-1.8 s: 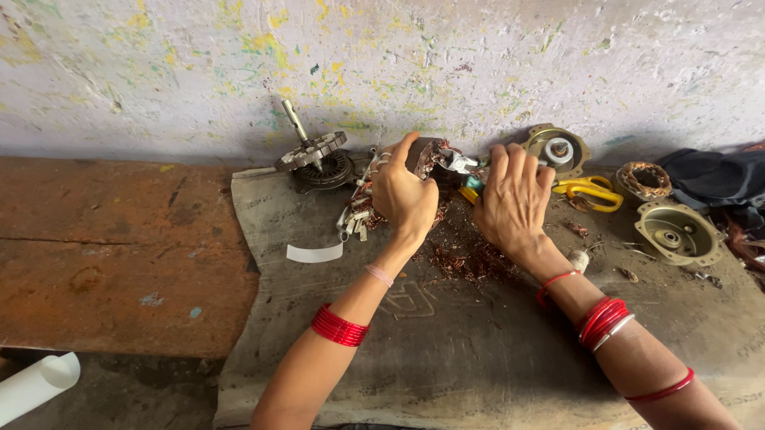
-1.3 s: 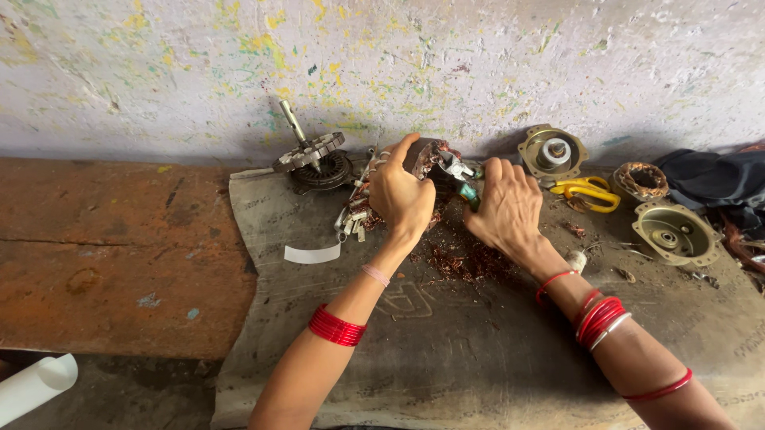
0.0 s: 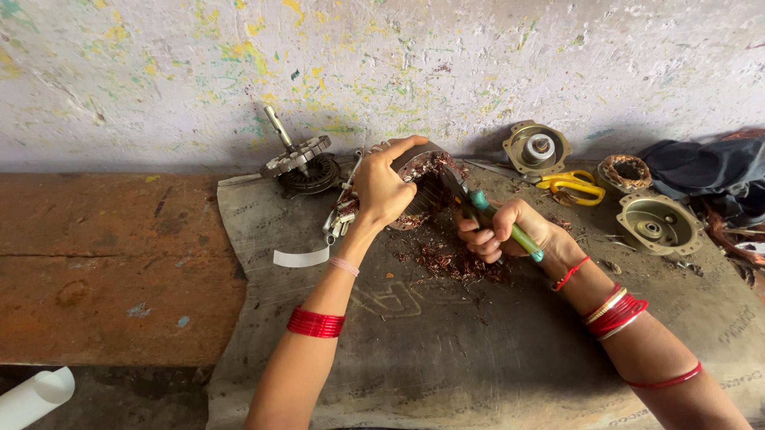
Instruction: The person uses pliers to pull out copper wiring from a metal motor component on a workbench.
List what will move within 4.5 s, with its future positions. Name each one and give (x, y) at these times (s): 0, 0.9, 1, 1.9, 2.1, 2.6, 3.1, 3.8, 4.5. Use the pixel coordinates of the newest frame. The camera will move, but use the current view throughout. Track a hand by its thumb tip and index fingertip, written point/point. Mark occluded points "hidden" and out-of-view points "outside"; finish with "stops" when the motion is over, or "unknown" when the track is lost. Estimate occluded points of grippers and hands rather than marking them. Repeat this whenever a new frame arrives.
green-handled pliers: (483, 209) (490, 190) (512, 172) (516, 164) (500, 178) (501, 177) (489, 183) (497, 179) (507, 179)
left hand: (400, 184)/(424, 145) (391, 171)/(399, 135) (390, 173)/(399, 136) (392, 176)/(403, 135) (399, 174)/(413, 136) (411, 185)/(438, 148) (415, 187)/(434, 151) stops
right hand: (506, 235)/(480, 225) (499, 215)/(469, 203) (520, 182)/(490, 172) (488, 189)/(484, 170) (508, 187)/(497, 154) (525, 193)/(512, 139) (507, 204)/(497, 147) (513, 198)/(503, 145) (532, 192)/(521, 135)

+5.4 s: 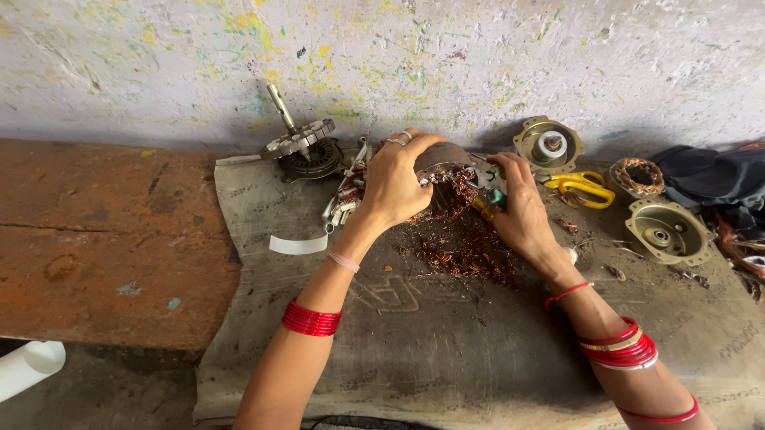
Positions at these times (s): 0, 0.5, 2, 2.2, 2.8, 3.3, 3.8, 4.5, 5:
green-handled pliers: (497, 188) (502, 181) (497, 221) (498, 225) (494, 232) (509, 187) (500, 180) stops
left hand: (426, 180)/(441, 143) (425, 182)/(439, 142) (421, 174)/(433, 142) (422, 172)/(436, 146) (420, 169)/(435, 147) (419, 165)/(421, 136) (413, 172)/(429, 137) stops
right hand: (502, 204)/(492, 154) (520, 205)/(510, 148) (507, 248)/(503, 241) (508, 262)/(507, 254) (495, 270)/(488, 248) (534, 206)/(517, 179) (508, 192)/(515, 166) (496, 193)/(511, 157) (519, 191)/(512, 146)

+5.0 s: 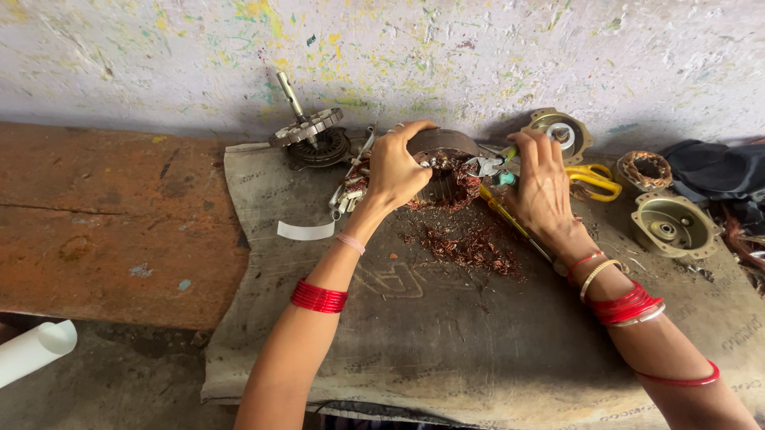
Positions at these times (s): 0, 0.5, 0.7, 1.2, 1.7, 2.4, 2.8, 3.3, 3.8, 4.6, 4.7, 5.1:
right hand: (524, 180)/(518, 134) (525, 180)/(529, 121) (528, 181)/(527, 122) (523, 182)/(523, 123) (522, 182)/(521, 123) (527, 182)/(526, 125) (527, 183)/(525, 125) (524, 184)/(524, 122) (522, 182)/(521, 123) (520, 183)/(521, 124) (524, 182)/(523, 122) (528, 184)/(529, 120)

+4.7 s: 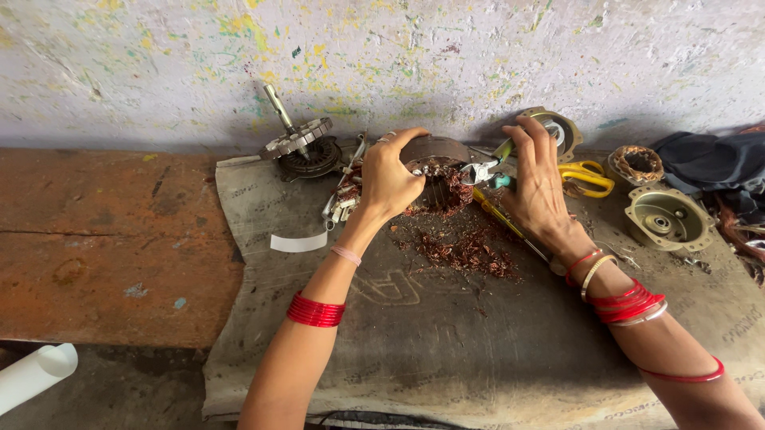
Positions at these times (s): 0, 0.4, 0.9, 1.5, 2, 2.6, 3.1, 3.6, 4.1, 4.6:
green-handled pliers: (497, 170) (499, 169) (495, 170) (493, 179) (489, 187) (498, 194) (500, 183) (509, 163) (507, 166) (499, 181)
left hand: (415, 173)/(426, 137) (417, 171)/(427, 136) (416, 171)/(425, 137) (418, 170)/(425, 137) (418, 166)/(428, 132) (412, 172)/(425, 138) (437, 178)/(436, 137) (445, 161)/(429, 125) (442, 161)/(434, 141) (447, 154)/(435, 135)
right hand: (513, 184)/(509, 126) (517, 186)/(514, 124) (517, 188)/(514, 121) (508, 185)/(506, 150) (498, 198)/(496, 177) (519, 230)/(503, 211) (497, 195)/(507, 176) (526, 173)/(516, 137) (521, 177)/(511, 135) (504, 195)/(508, 172)

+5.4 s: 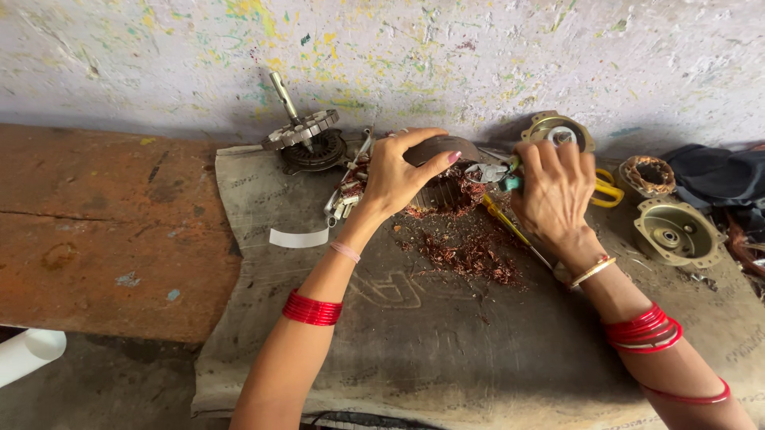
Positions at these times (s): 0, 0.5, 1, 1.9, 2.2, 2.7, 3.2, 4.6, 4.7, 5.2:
green-handled pliers: (509, 174) (515, 174) (515, 173) (511, 184) (513, 183) (528, 170) (521, 172) (527, 167) (527, 167) (547, 156)
right hand: (527, 172)/(523, 151) (534, 183)/(527, 135) (533, 172)/(529, 150) (522, 193)/(526, 177) (527, 178)/(531, 170) (545, 165)/(546, 149) (540, 180)/(536, 133) (545, 176)/(551, 127) (547, 176)/(552, 127) (568, 156)/(575, 119)

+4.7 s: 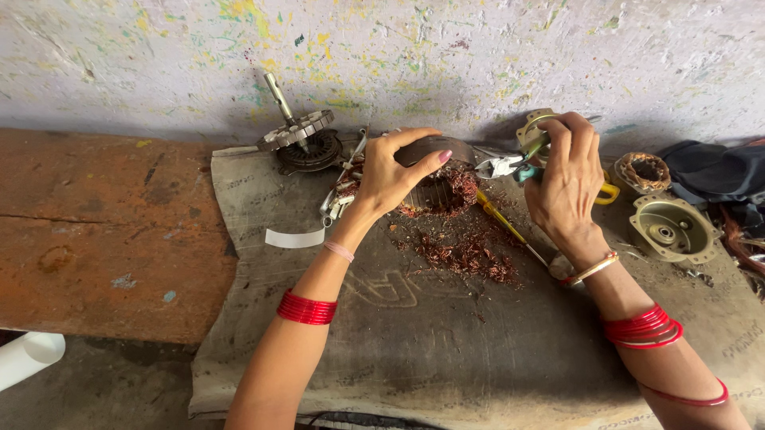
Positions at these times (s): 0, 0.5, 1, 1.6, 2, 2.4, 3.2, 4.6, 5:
green-handled pliers: (522, 165) (542, 153) (511, 169) (508, 171) (510, 175) (510, 183) (506, 197) (498, 178) (495, 186)
left hand: (446, 158)/(441, 141) (447, 158)/(442, 141) (445, 158)/(441, 140) (444, 157)/(439, 137) (444, 157)/(440, 138) (447, 158)/(442, 138) (448, 166)/(442, 141) (438, 150)/(427, 133) (436, 147)/(427, 134)
right hand: (542, 173)/(547, 124) (564, 153)/(569, 116) (528, 174)/(529, 124) (524, 182)/(522, 142) (526, 180)/(531, 152) (518, 186)/(524, 174) (495, 215)/(496, 208) (516, 190)/(518, 161) (502, 192)/(509, 181)

